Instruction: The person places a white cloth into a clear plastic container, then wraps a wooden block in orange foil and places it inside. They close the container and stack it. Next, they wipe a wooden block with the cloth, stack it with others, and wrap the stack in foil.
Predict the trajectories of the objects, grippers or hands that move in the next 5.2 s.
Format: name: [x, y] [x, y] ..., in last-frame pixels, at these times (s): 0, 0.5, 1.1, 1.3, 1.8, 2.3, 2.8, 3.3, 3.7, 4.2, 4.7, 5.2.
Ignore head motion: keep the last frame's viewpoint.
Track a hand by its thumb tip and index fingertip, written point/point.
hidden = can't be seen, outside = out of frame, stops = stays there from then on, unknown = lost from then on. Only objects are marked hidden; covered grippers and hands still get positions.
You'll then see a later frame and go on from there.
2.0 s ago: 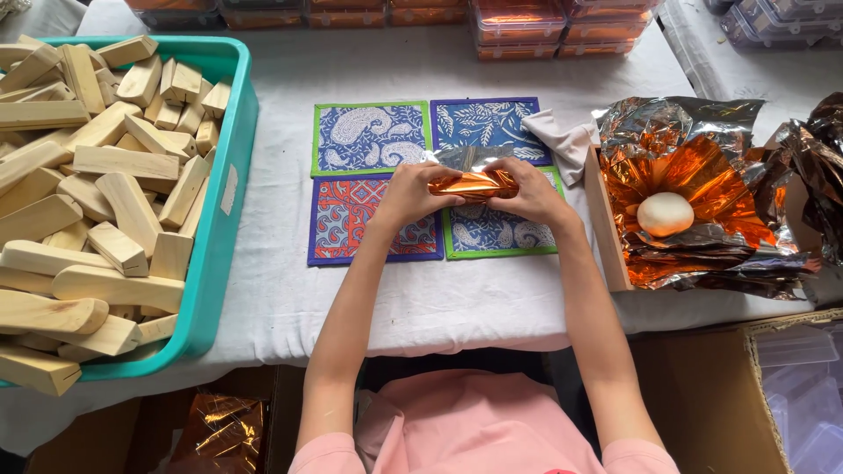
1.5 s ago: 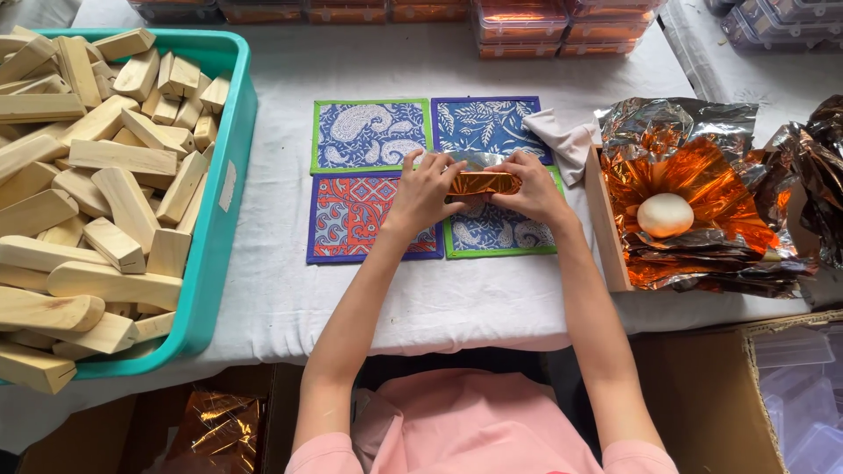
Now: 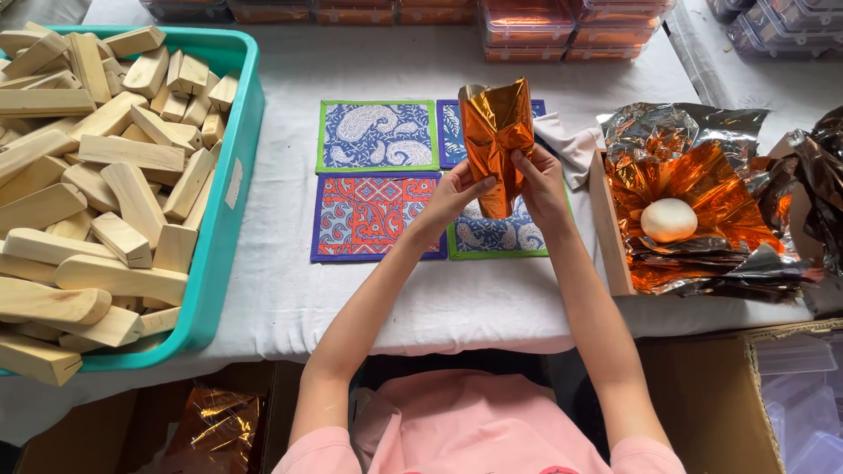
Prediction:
orange and silver foil sheet: [497, 145] [471, 176] [474, 180] [473, 203] [471, 208] [473, 189] [474, 177] [479, 194] [478, 185] stops
stack of wooden blocks: hidden hidden [482, 205] [480, 208] [480, 205] [483, 197] [484, 200] [485, 198] [485, 201] [480, 222] [480, 228] [479, 229]
left hand: [494, 181]/[494, 161] [466, 186]/[458, 147] [457, 223]/[463, 213] [461, 186]/[455, 183] [437, 187]/[429, 179] [468, 185]/[451, 159] [482, 208]/[471, 176] [484, 211]/[470, 169] [474, 213]/[478, 174] [460, 236]/[474, 198] [459, 239]/[477, 205] [460, 239]/[471, 204]
right hand: [519, 153]/[511, 142] [485, 179]/[483, 162] [496, 174]/[500, 169] [485, 190]/[491, 174] [492, 187]/[493, 168] [500, 164]/[499, 161] [504, 161]/[501, 158] [500, 177]/[504, 148] [505, 177]/[505, 161] [516, 161]/[518, 140] [509, 167]/[522, 138] [516, 167]/[517, 155]

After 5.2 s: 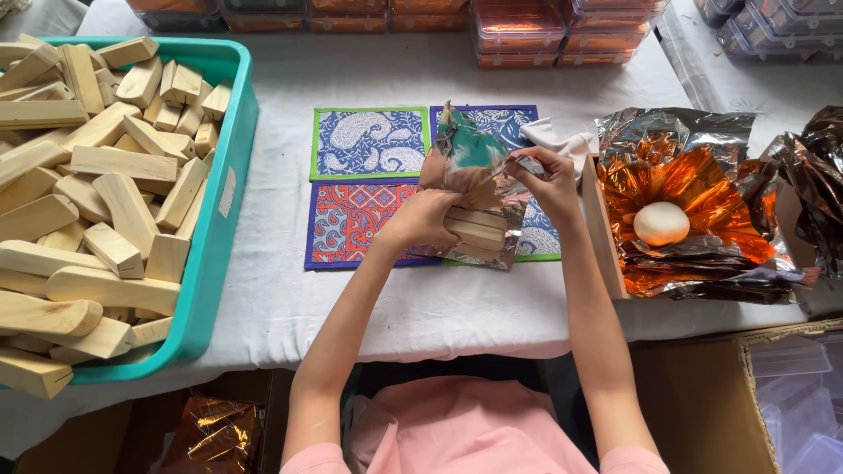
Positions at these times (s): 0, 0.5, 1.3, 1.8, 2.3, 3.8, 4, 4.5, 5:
orange and silver foil sheet: [472, 182] [470, 181] [466, 241] [471, 243] [457, 118] [449, 141] [455, 136] [480, 140] [501, 134]
left hand: [454, 241]/[464, 206] [462, 227]/[448, 193] [477, 222]/[485, 201] [470, 241]/[473, 212] [454, 143]/[438, 117] [451, 144]/[431, 129] [459, 150]/[439, 132] [498, 173]/[467, 138] [485, 165]/[484, 135]
right hand: [508, 169]/[509, 158] [502, 187]/[498, 174] [479, 278]/[472, 267] [479, 300]/[478, 266] [500, 161]/[569, 108] [479, 166]/[494, 151] [450, 177]/[476, 131] [473, 169]/[486, 145] [490, 172]/[494, 145]

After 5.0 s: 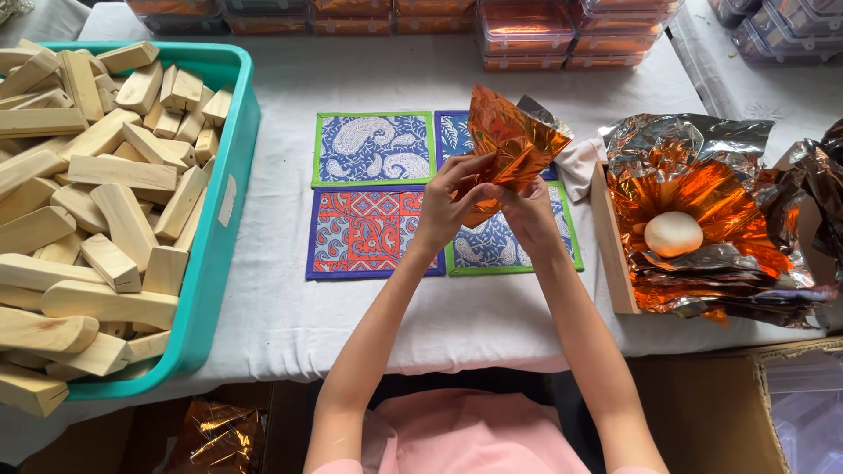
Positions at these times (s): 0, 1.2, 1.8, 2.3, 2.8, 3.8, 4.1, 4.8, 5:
orange and silver foil sheet: [507, 151] [488, 170] [470, 171] [468, 199] [476, 193] [482, 194] [472, 195] stops
left hand: [490, 184]/[489, 152] [494, 198]/[489, 168] [460, 201]/[459, 176] [463, 201]/[450, 149] [453, 183]/[458, 182] [461, 197]/[458, 185] [460, 197]/[457, 184] [469, 217]/[452, 191] [462, 216]/[454, 179]
right hand: [496, 190]/[500, 162] [517, 177]/[493, 164] [490, 191]/[494, 176] [477, 208]/[483, 197] [498, 197]/[496, 191] [504, 181]/[513, 158] [486, 195]/[485, 184] [483, 219]/[481, 181] [482, 214]/[483, 171]

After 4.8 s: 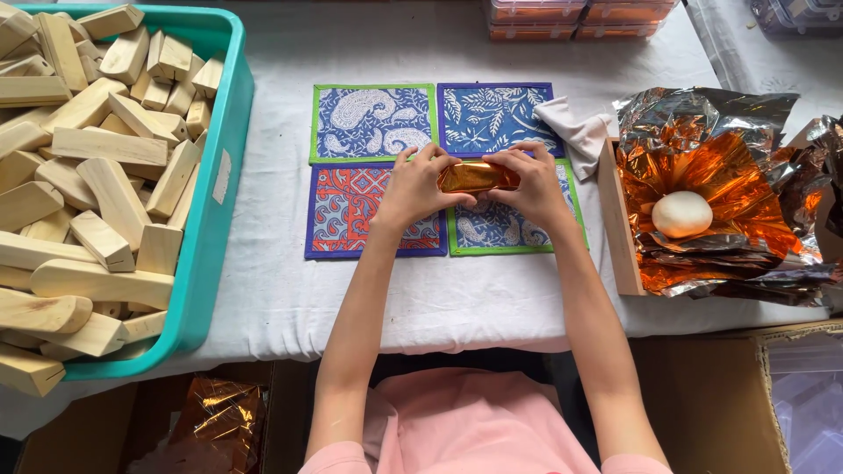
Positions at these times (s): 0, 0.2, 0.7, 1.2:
orange and silver foil sheet: [476, 176] [476, 170] [374, 98] [360, 101]
left hand: [473, 196]/[455, 169] [466, 195]/[458, 156] [366, 105]/[351, 110] [337, 85]/[323, 87]
right hand: [487, 198]/[486, 159] [486, 193]/[488, 148] [491, 168]/[506, 126] [498, 164]/[513, 128]

